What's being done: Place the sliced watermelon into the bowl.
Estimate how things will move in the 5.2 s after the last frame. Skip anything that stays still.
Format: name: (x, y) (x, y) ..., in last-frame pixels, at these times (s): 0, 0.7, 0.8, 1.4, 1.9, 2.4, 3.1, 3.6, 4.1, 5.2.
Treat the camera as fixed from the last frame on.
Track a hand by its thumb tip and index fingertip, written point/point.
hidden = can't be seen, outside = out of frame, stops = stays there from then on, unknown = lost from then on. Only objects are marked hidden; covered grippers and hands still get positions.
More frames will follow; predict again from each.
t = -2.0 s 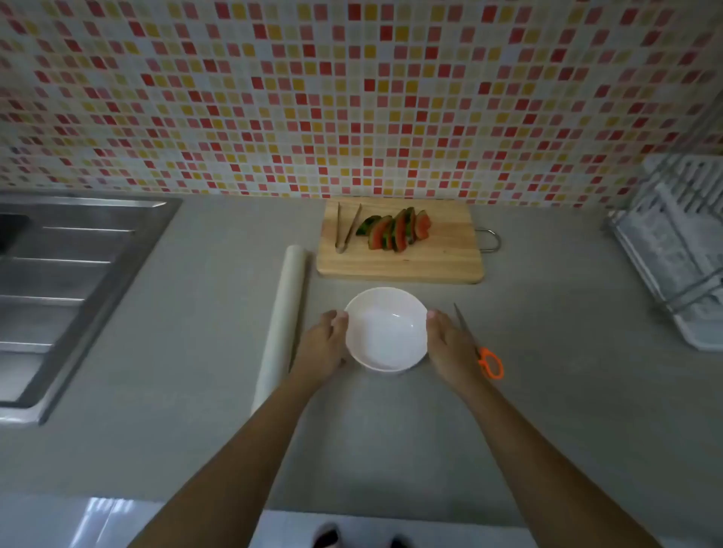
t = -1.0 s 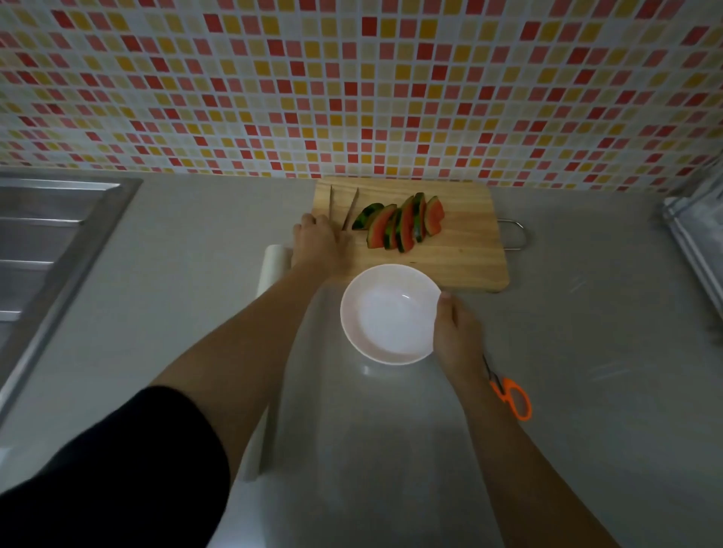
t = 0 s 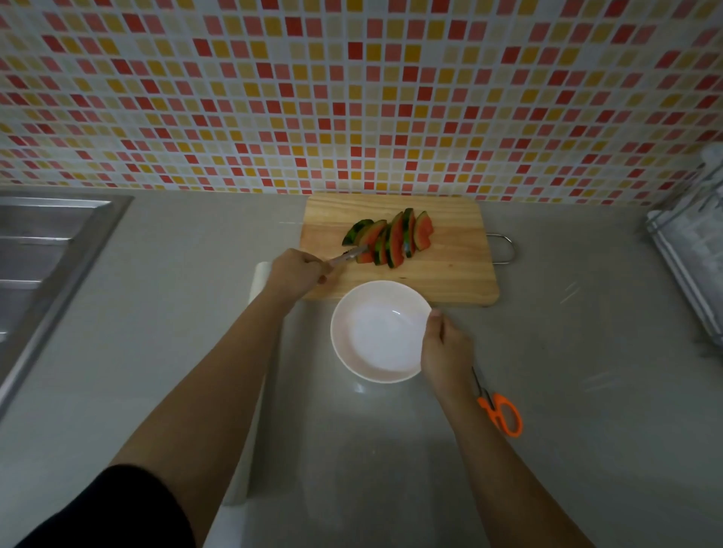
metal tongs: (346, 258) (352, 347) (357, 352) (355, 260) (367, 254) (384, 237) (359, 344) (357, 252) (370, 249) (359, 317)
watermelon slice: (368, 241) (371, 325) (367, 330) stops
watermelon slice: (395, 240) (395, 240) (395, 240) (395, 240) (392, 235) (400, 230) (381, 339) stops
watermelon slice: (382, 246) (382, 246) (382, 246) (382, 246) (382, 246) (382, 246) (382, 246) (382, 246) (403, 239) (400, 336)
left hand: (332, 260)/(328, 275) (335, 354)/(327, 374) (339, 352)/(335, 360) (336, 269)/(329, 283) (353, 253)/(345, 270) (367, 249)/(364, 257) (345, 338)/(322, 353) (340, 259)/(327, 281) (358, 255)/(358, 268) (351, 311)/(323, 329)
right hand: (438, 312)/(422, 337) (439, 309)/(424, 326) (440, 308)/(426, 322) (437, 308)/(421, 333) (435, 308)/(420, 332) (435, 309)/(426, 339) (438, 307)/(423, 325) (435, 310)/(421, 335) (436, 311)/(423, 336) (439, 308)/(422, 330)

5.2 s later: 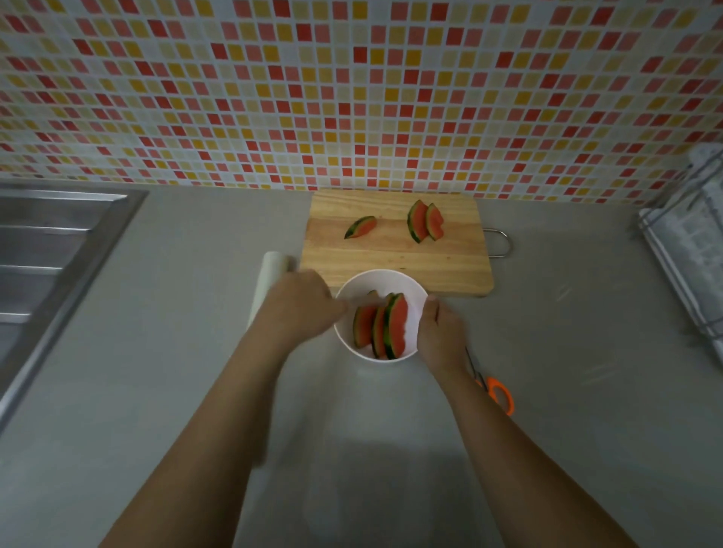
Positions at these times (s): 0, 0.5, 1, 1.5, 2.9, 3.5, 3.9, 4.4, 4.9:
metal tongs: (359, 301) (392, 231) (403, 226) (369, 238) (388, 329) (418, 227) (413, 218) (383, 335) (329, 237)
watermelon slice: (417, 221) (417, 221) (426, 219) (403, 220) (392, 316) (391, 331) stops
watermelon slice: (435, 221) (435, 221) (435, 221) (435, 221) (435, 221) (438, 222) (435, 212) (407, 329) (403, 336)
left hand: (352, 297)/(325, 314) (379, 239)/(374, 250) (385, 231)/(379, 241) (353, 256)/(347, 275) (377, 321)/(360, 324) (409, 229)/(393, 242) (392, 224)/(383, 237) (369, 331)/(361, 334) (323, 244)/(317, 257)

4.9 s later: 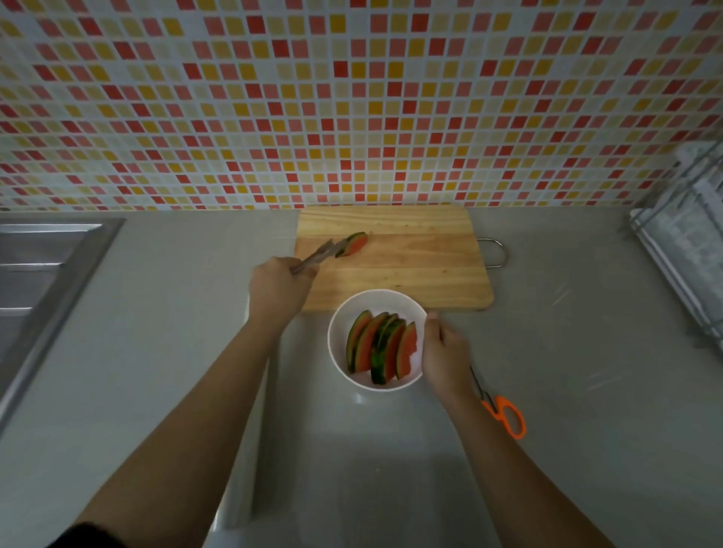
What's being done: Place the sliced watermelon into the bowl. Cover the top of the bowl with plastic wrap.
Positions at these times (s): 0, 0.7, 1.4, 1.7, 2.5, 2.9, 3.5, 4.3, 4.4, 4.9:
white bowl: (377, 339) (378, 337) (379, 339) (378, 339) (383, 339) (382, 339) (377, 339) (378, 340) (380, 339) (382, 381)
metal tongs: (320, 255) (331, 258) (381, 308) (358, 320) (382, 322) (392, 332) (320, 244) (330, 246) stops
small watermelon slice: (352, 244) (358, 235) (402, 337) (401, 337) (409, 342) (412, 351) (415, 365) stops
left hand: (314, 263)/(309, 277) (323, 267)/(326, 266) (359, 311)/(375, 281) (338, 319)/(336, 327) (363, 319)/(352, 327) (378, 327)/(373, 316) (317, 256)/(315, 279) (321, 257)/(318, 269) (329, 278)/(335, 304) (333, 337)/(343, 365)
right hand: (432, 314)/(418, 347) (431, 312)/(420, 346) (435, 311)/(419, 344) (431, 310)/(420, 343) (433, 311)/(420, 343) (433, 312)/(416, 340) (429, 309)/(419, 340) (431, 310)/(424, 346) (431, 309)/(426, 344) (432, 340)/(422, 373)

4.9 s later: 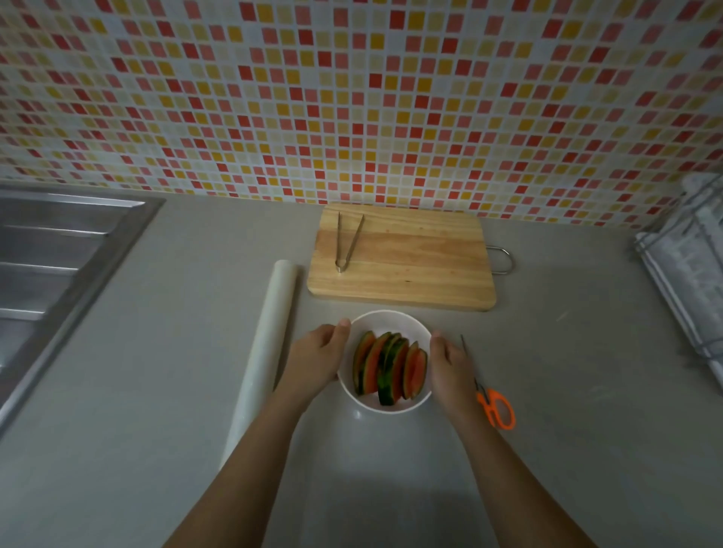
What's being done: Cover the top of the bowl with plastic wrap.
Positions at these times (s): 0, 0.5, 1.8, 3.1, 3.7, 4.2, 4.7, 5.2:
white bowl: (386, 360) (387, 358) (402, 372) stops
roll of plastic wrap: (261, 359) (263, 360) (406, 289) (428, 260) (413, 218) (406, 169) (418, 125) (431, 119)
left hand: (346, 316)/(352, 344) (251, 322)/(254, 339) (414, 273)/(398, 239) (414, 251)/(411, 209) (399, 213)/(396, 180) (389, 177)/(384, 150) (400, 137)/(394, 109) (407, 128)/(406, 101)
right hand: (435, 332)/(423, 361) (440, 331)/(424, 352) (456, 156)/(455, 152) (461, 229)/(455, 240) (431, 280)/(430, 278) (406, 310)/(413, 302) (418, 306)/(425, 297) (420, 310)/(430, 294)

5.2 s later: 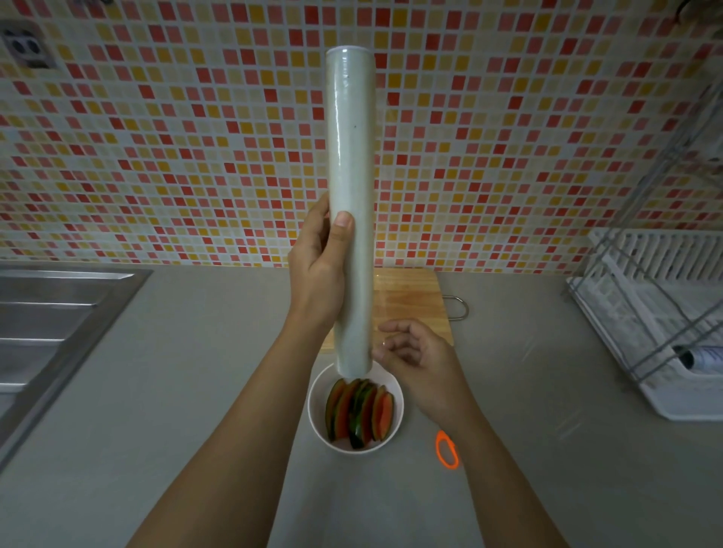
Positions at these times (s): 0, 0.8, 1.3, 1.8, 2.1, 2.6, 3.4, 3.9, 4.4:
roll of plastic wrap: (352, 212) (365, 318) (360, 373) (348, 403) (329, 408) (302, 406) (296, 415) stops
left hand: (344, 215)/(346, 195) (362, 280)/(384, 279) (364, 332)/(368, 354) (371, 374)/(344, 372) (334, 370)/(337, 376) (309, 368)/(314, 389) (303, 391)/(295, 395) stops
right hand: (370, 348)/(376, 333) (406, 268)/(380, 297) (413, 321)/(401, 335) (416, 357)/(406, 372) (415, 366)/(409, 386) (413, 367)/(406, 389) (408, 376)/(398, 381) (411, 373)/(392, 368) (404, 386)/(383, 384)

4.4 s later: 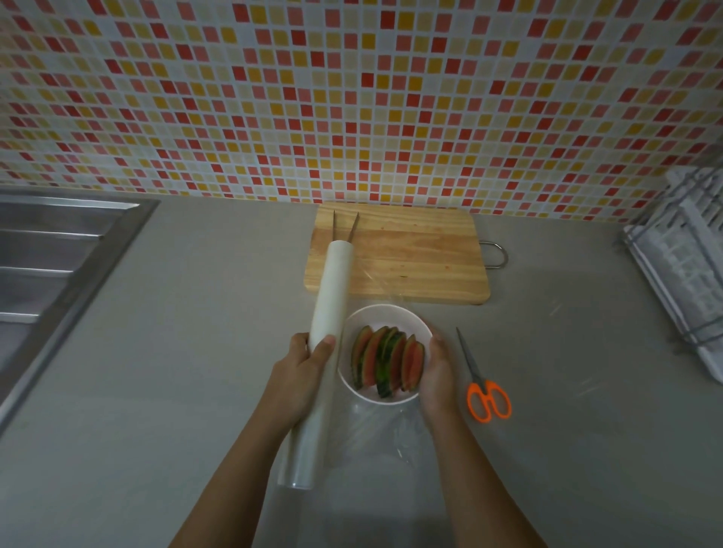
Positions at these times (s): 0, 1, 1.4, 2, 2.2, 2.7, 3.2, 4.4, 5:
roll of plastic wrap: (320, 362) (318, 355) (315, 351) (318, 353) (315, 354) (308, 353) (310, 353) (310, 348) (308, 354)
orange-handled scissors: (480, 385) (480, 385) (480, 385) (480, 385) (480, 385) (480, 385) (473, 377) (338, 509) (327, 508)
left hand: (326, 333)/(319, 340) (332, 356)/(319, 366) (329, 382)/(319, 383) (325, 395)/(319, 402) (316, 390)/(316, 400) (312, 407)/(312, 401) (308, 405)/(314, 400) (310, 397)/(310, 412) (312, 401)/(310, 422)
right hand: (435, 337)/(411, 334) (442, 327)/(425, 317) (441, 324)/(425, 319) (442, 324)/(426, 325) (443, 322)/(427, 322) (443, 322)/(417, 330) (478, 395)/(492, 391) (313, 546)/outside (304, 542)/outside

